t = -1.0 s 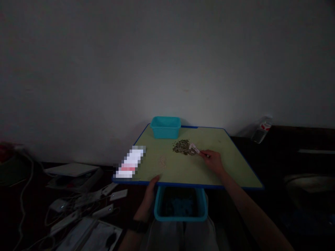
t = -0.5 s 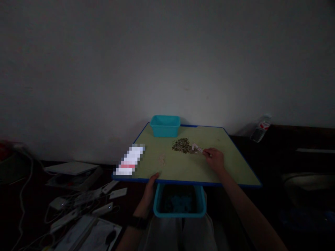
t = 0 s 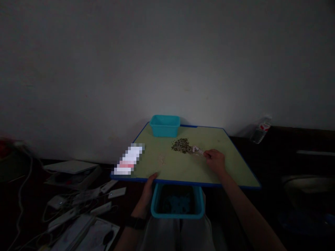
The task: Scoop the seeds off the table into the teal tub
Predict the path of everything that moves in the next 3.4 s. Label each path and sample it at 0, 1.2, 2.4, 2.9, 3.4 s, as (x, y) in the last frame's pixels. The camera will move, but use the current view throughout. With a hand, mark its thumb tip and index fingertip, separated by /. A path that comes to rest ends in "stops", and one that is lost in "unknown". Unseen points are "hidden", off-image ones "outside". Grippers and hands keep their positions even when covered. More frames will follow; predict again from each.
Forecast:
right hand: (206, 154)/(203, 155) (202, 154)/(200, 155) (201, 154)/(198, 156) stops

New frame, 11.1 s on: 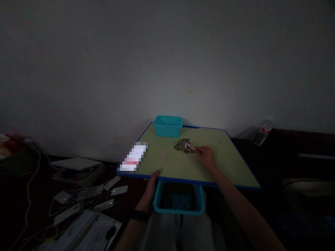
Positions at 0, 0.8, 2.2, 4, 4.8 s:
small white scraper with red handle: (192, 149) (191, 149) (190, 151) (188, 151) (185, 155)
right hand: (197, 150)/(194, 149) (196, 151)/(193, 150) (194, 152)/(191, 151) (193, 154)/(190, 152) (190, 157)/(186, 155)

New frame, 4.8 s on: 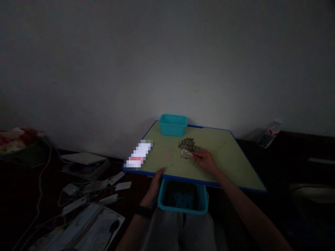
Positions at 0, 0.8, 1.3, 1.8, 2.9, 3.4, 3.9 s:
small white scraper with red handle: (189, 154) (208, 161) (196, 169) (200, 164) (187, 170) (185, 161) (181, 162)
right hand: (194, 156)/(190, 155) (213, 165)/(211, 164) (201, 173)/(198, 171) (203, 168)/(200, 166) (191, 173)/(188, 174) (190, 164)/(187, 162) (185, 165)/(182, 165)

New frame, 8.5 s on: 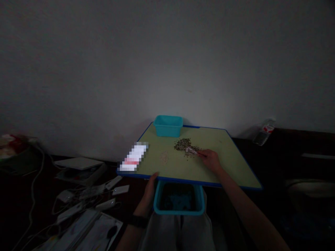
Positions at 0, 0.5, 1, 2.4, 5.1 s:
small white scraper with red handle: (194, 151) (192, 153) (193, 153) (191, 153) (199, 158)
right hand: (199, 154)/(196, 153) (198, 155)/(195, 153) (198, 155)/(195, 154) (196, 156)/(192, 155) (203, 160)/(199, 159)

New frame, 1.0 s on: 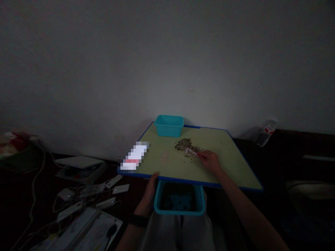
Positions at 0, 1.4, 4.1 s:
small white scraper with red handle: (194, 153) (192, 153) (200, 158)
right hand: (199, 155)/(195, 154) (196, 156)/(193, 155) (204, 161)/(200, 159)

